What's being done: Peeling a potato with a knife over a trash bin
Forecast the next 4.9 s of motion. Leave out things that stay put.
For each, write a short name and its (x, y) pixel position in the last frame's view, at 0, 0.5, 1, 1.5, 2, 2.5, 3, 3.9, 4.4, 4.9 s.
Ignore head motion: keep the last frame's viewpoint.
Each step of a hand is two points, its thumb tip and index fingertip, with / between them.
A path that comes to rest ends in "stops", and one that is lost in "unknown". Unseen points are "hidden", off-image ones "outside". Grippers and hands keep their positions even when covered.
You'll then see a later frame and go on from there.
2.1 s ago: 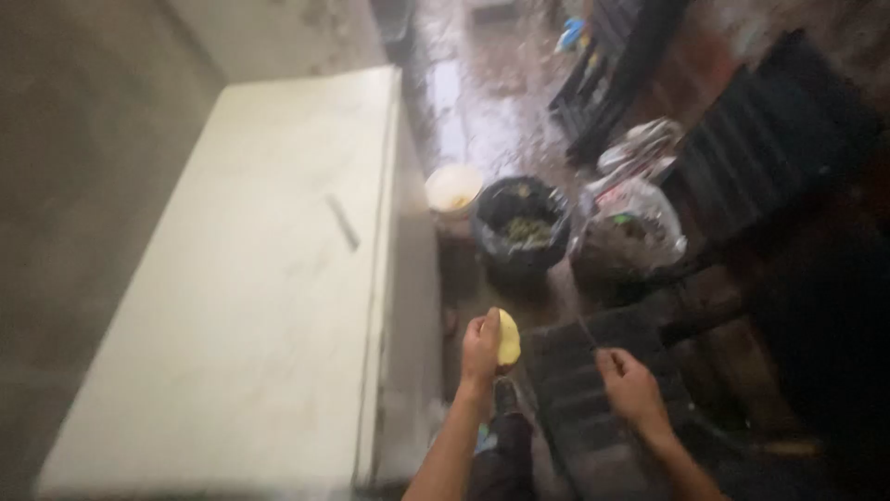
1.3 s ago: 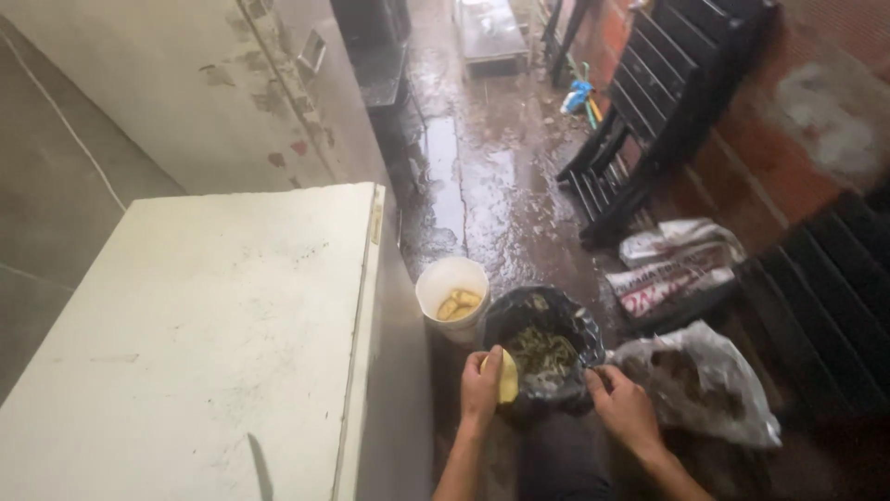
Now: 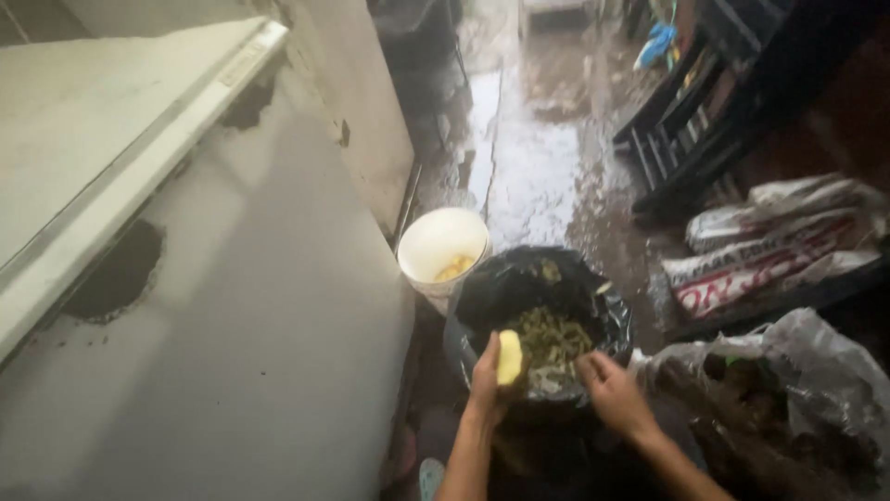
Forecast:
partly peeled yellow potato: (510, 359) (516, 465) (515, 431) (494, 355) (501, 364) (509, 365) (498, 355) (511, 360) (508, 367) (520, 357)
metal peeling knife: (578, 358) (578, 384) (578, 406) (529, 367) (539, 360) (528, 347) (502, 378) (539, 366) (546, 361) (543, 338)
left hand: (492, 336)/(515, 355) (504, 414)/(531, 425) (495, 410)/(517, 409) (470, 337)/(504, 353) (479, 343)/(508, 347) (492, 343)/(513, 352) (478, 336)/(503, 343) (486, 336)/(517, 359) (510, 360)/(513, 355) (533, 368)/(503, 345)

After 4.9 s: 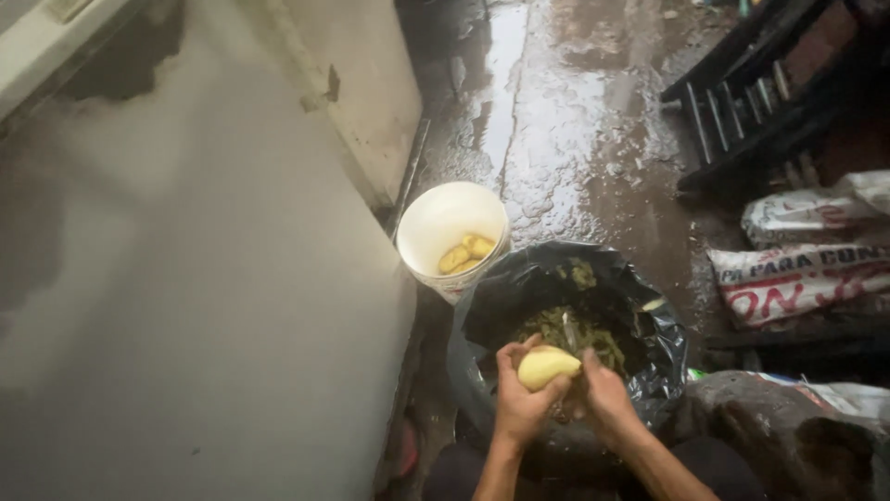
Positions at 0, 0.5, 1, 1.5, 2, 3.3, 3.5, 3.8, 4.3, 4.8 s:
partly peeled yellow potato: (548, 367) (526, 368) (524, 365) (532, 369) (531, 368) (530, 362) (535, 374) (539, 377) (531, 374) (533, 370)
metal peeling knife: (573, 338) (557, 379) (569, 355) (552, 357) (560, 364) (568, 359) (566, 368) (568, 360) (557, 363) (554, 380)
left hand: (563, 383)/(527, 351) (543, 386)/(522, 353) (531, 390)/(516, 349) (529, 387)/(524, 352) (530, 389)/(525, 353) (541, 380)/(536, 349) (532, 371)/(545, 366) (531, 369)/(544, 359) (517, 360)/(535, 350) (512, 354)/(529, 341)
right hand: (592, 350)/(564, 374) (570, 389)/(571, 378) (582, 364)/(589, 365) (570, 369)/(581, 376) (574, 372)/(582, 376) (579, 365)/(581, 365) (580, 372)/(578, 372) (582, 360)/(577, 370) (573, 381)/(568, 379) (562, 389)/(574, 399)

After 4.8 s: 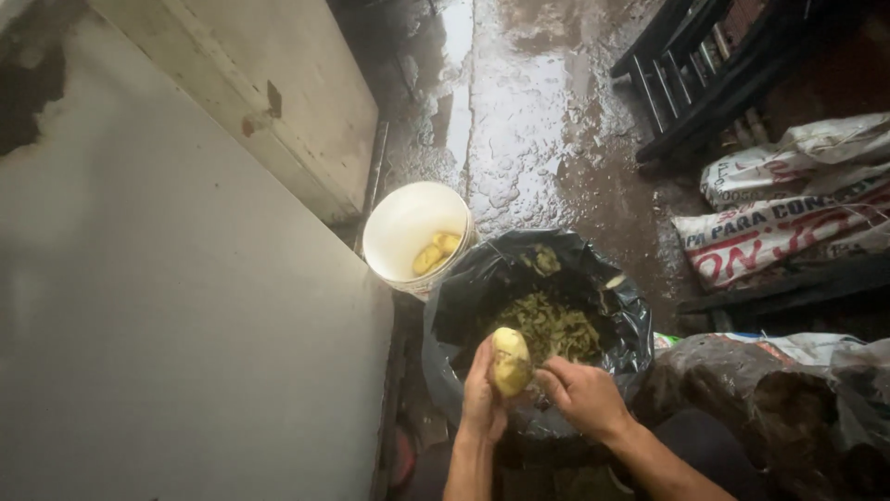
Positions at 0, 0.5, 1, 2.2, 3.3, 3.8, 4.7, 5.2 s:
metal peeling knife: (533, 367) (532, 366) (552, 343) (543, 364) (563, 324) (842, 458) (825, 460) (605, 370)
left hand: (488, 346)/(504, 332) (527, 383)/(503, 336) (526, 381)/(503, 339) (524, 387)/(516, 354) (514, 359)/(494, 333) (757, 443)/(737, 433) (730, 393)/(725, 396) (496, 346)/(518, 354)
right hand: (541, 375)/(554, 383) (544, 377)/(549, 375) (566, 349)/(557, 350) (561, 373)/(562, 375) (572, 344)/(580, 356) (853, 473)/(879, 490) (835, 476)/(843, 499) (615, 384)/(606, 389)

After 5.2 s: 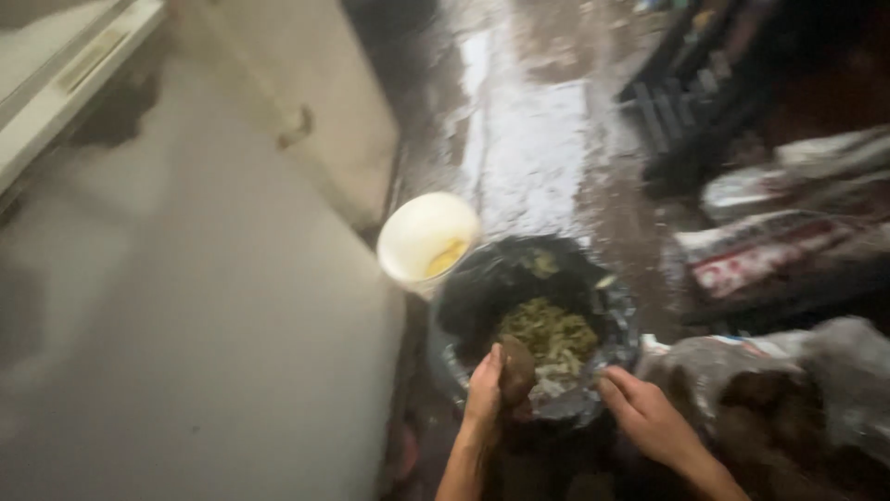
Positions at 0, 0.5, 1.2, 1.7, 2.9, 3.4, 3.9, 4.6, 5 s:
brown-skinned potato: (516, 369) (493, 379) (495, 371) (508, 376) (497, 364) (508, 365) (507, 371) (496, 368) (503, 365)
metal peeling knife: (595, 374) (509, 392) (504, 391) (536, 371) (509, 386) (530, 356) (546, 353) (515, 391) (527, 377)
left hand: (492, 349)/(513, 358) (469, 365)/(486, 366) (474, 357)/(498, 372) (492, 359)/(510, 378) (474, 350)/(502, 356) (488, 347)/(509, 363) (492, 354)/(512, 351) (475, 350)/(500, 353) (484, 347)/(507, 348)
right hand: (605, 386)/(597, 393) (515, 407)/(529, 407) (528, 396)/(536, 396) (548, 377)/(549, 379) (520, 399)/(531, 398) (546, 363)/(540, 363) (559, 357)/(569, 382) (528, 406)/(532, 398) (538, 385)/(537, 382)

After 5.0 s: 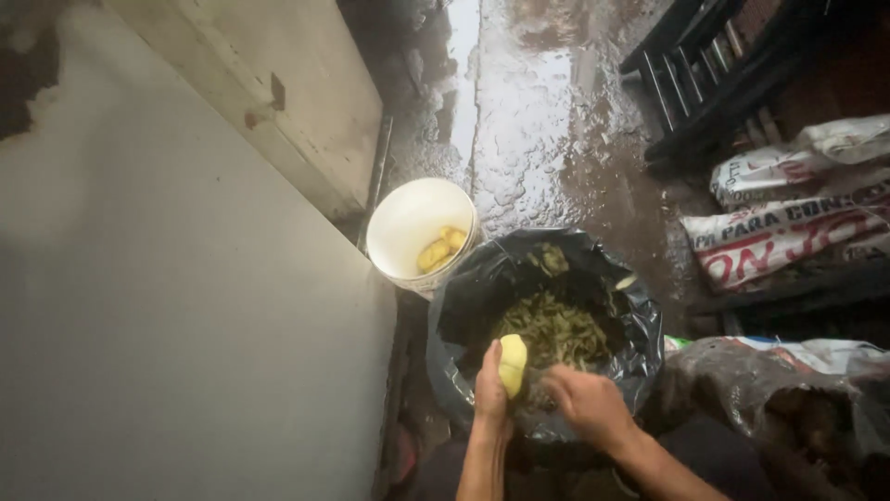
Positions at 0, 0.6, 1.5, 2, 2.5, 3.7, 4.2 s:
brown-skinned potato: (512, 365) (524, 373) (522, 365) (529, 374) (516, 365) stops
metal peeling knife: (537, 377) (549, 351) (563, 344) (565, 347) (525, 387) (547, 378) (546, 379)
right hand: (549, 386)/(548, 382) (567, 361)/(571, 369) (577, 351)/(576, 351) (578, 352)/(585, 360) (547, 394)/(560, 394) (568, 388)/(566, 394) (561, 389)/(559, 389)

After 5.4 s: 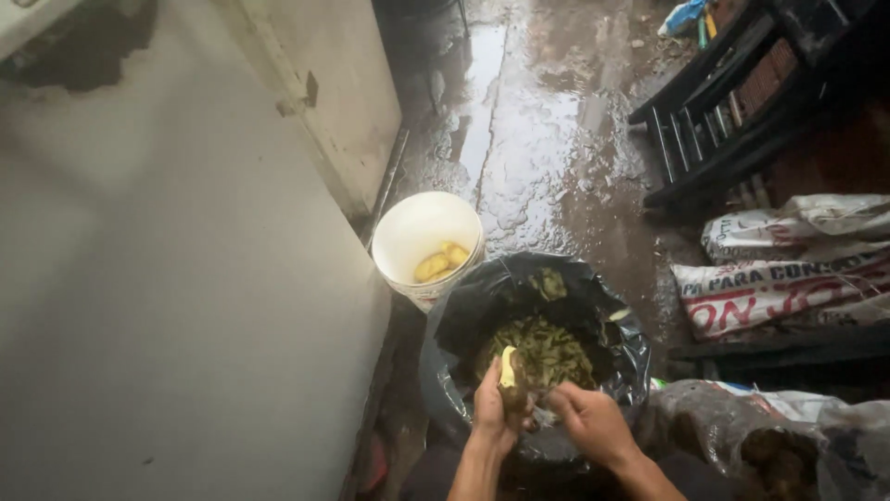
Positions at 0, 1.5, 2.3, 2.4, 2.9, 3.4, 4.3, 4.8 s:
brown-skinned potato: (512, 376) (506, 378) (497, 380) (496, 379) (500, 377) (493, 376) (494, 376) (505, 386)
metal peeling knife: (537, 395) (519, 384) (513, 404) (512, 400) (521, 385) (509, 396) (509, 401) (552, 362)
left hand: (494, 357)/(520, 372) (485, 361)/(519, 379) (478, 364)/(502, 367) (476, 363)/(501, 369) (478, 360)/(507, 377) (474, 358)/(506, 370) (468, 364)/(497, 368) (480, 371)/(505, 371)
right hand: (555, 400)/(556, 408) (533, 395)/(541, 402) (530, 411)/(534, 426) (528, 409)/(536, 425) (533, 390)/(546, 398) (531, 408)/(542, 423) (527, 409)/(536, 433) (564, 374)/(569, 381)

